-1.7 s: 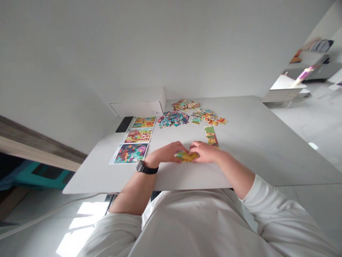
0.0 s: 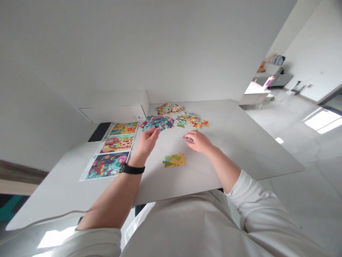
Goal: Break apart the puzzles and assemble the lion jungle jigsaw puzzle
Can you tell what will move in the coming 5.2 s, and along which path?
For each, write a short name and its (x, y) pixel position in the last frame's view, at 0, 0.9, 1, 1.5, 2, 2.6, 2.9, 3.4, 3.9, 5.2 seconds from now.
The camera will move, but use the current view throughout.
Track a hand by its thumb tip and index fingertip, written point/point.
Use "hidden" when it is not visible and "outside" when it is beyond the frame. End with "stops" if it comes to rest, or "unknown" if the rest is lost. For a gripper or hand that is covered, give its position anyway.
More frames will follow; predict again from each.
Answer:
green and blue corner puzzle piece: (181, 125) (181, 125) (180, 125) (181, 128) (176, 137) (175, 138) (175, 138) (175, 139) (173, 142) (160, 163)
left hand: (160, 129)/(156, 138) (169, 133)/(164, 141) (169, 133)/(164, 141) (170, 134)/(165, 141) (169, 132)/(169, 137) (173, 138)/(170, 139) (171, 135)/(170, 138) (174, 136)/(172, 137) (174, 138)/(172, 139) (160, 162)/(157, 159)
right hand: (186, 142)/(183, 140) (181, 128)/(181, 124) (181, 128)/(181, 124) (181, 133)/(179, 125) (178, 135)/(177, 128) (177, 133)/(178, 132) (177, 133)/(179, 133) (177, 134)/(179, 134) (175, 137)/(177, 137) (175, 167)/(168, 159)

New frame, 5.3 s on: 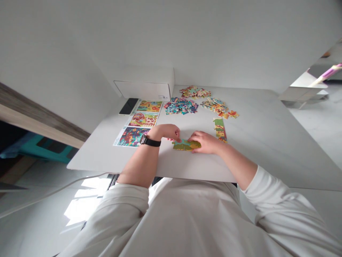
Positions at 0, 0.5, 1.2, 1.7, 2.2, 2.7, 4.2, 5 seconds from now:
red and yellow corner puzzle piece: (233, 114) (233, 114) (233, 114) (233, 114) (233, 114) (230, 112) (222, 116) (207, 125)
left hand: (179, 144)/(176, 140) (180, 145)/(175, 140) (182, 145)/(180, 141) (185, 139)/(182, 137) (189, 118)/(182, 126) (191, 119)/(186, 126) (192, 120)/(187, 127) (204, 132)/(202, 128)
right hand: (193, 152)/(187, 143) (193, 152)/(187, 144) (193, 151)/(188, 145) (192, 152)/(187, 145) (198, 130)/(196, 131) (229, 114)/(228, 111) (221, 118)/(224, 112) (207, 128)/(208, 122)

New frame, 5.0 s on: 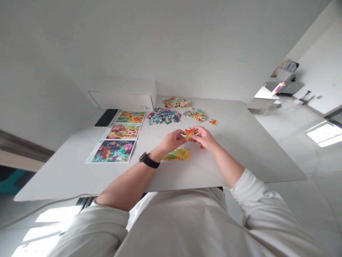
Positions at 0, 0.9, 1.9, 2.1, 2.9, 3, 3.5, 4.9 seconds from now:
red and yellow corner puzzle piece: (190, 134) (186, 134) (194, 145) (194, 151) (193, 155) stops
left hand: (188, 140)/(186, 137) (184, 141)/(184, 130) (187, 154)/(193, 144) (187, 159)/(195, 150) (185, 160)/(190, 156) (185, 160)/(190, 156) (185, 159)/(191, 156) (189, 158)/(194, 155)
right hand: (190, 136)/(191, 131) (190, 139)/(188, 133) (197, 149)/(193, 145) (199, 155)/(195, 151) (197, 158)/(194, 153) (199, 151)/(197, 147) (207, 144)/(204, 143) (205, 147)/(201, 145)

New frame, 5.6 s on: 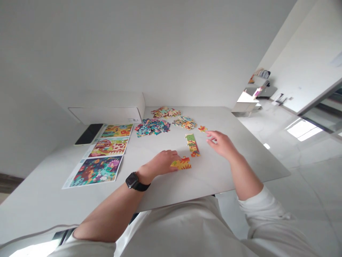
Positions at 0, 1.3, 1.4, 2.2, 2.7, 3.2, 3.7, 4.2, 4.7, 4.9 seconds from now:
blue and green edge puzzle piece: hidden hidden hidden hidden hidden hidden (185, 126) (178, 124) (166, 127) (167, 128)
pile of yellow jungle puzzle pieces: (185, 123) (185, 123) (185, 123) (187, 122) (186, 121) (185, 120) (184, 121) (181, 116) stops
left hand: (177, 169)/(181, 161) (167, 138)/(171, 135) (170, 131)/(173, 127) (180, 128)/(180, 121) (177, 128)/(176, 121) (176, 122)/(176, 117) (165, 121)/(165, 117) (163, 124)/(162, 123) (163, 127)/(160, 126) (165, 128)/(163, 127)
right hand: (207, 140)/(204, 133) (195, 126)/(197, 121) (197, 125)/(199, 121) (188, 133)/(190, 124) (193, 131)/(191, 123) (188, 129)/(189, 121) (189, 131)/(186, 122) (178, 126)/(173, 113) (171, 128)/(166, 116) (172, 126)/(170, 124)

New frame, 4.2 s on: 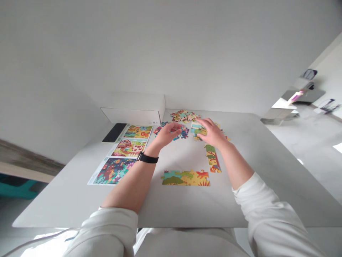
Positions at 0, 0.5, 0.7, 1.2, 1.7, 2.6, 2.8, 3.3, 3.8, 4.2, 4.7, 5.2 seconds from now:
blue and green edge puzzle piece: (198, 131) (184, 134) (186, 135) (176, 134) (176, 146) stops
left hand: (183, 130)/(182, 128) (183, 134)/(180, 132) (185, 135)/(183, 133) (176, 135)/(176, 130) (175, 145)/(175, 143) (159, 138)/(158, 131) (165, 138)/(163, 128) (173, 138)/(170, 130) (173, 136)/(172, 132) (176, 150)/(177, 144) (181, 139)/(179, 139) (177, 130)/(173, 136)
right hand: (199, 134)/(194, 120) (191, 135)/(187, 122) (192, 134)/(190, 130) (196, 132)/(195, 131) (199, 133)/(197, 132) (200, 138)/(199, 137) (203, 142)/(202, 141) (205, 148)/(205, 145) (210, 144)/(208, 140) (210, 148)/(209, 145) (209, 145)/(209, 141) (210, 125)/(211, 121)

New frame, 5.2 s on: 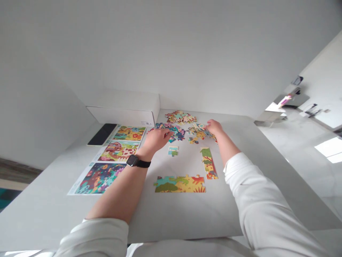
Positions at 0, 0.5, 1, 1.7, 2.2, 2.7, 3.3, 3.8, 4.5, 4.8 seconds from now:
blue and red edge puzzle piece: (206, 127) (203, 126) (204, 126) (190, 135) (185, 138) (182, 137) (184, 146) (181, 150) (184, 150) (185, 150)
left hand: (172, 133)/(167, 139) (170, 131)/(167, 136) (170, 132)/(169, 134) (177, 132)/(177, 130) (180, 139)/(181, 134) (176, 137)/(177, 128) (171, 136)/(172, 130) (171, 149)/(174, 143) (172, 153)/(174, 147) (168, 153)/(171, 146)
right hand: (205, 127)/(207, 123) (204, 130)/(206, 124) (206, 130)/(207, 128) (191, 139)/(194, 139) (187, 142)/(191, 142) (188, 142)/(185, 132) (188, 149)/(184, 144) (187, 153)/(183, 150) (190, 155)/(185, 149) (189, 156)/(185, 150)

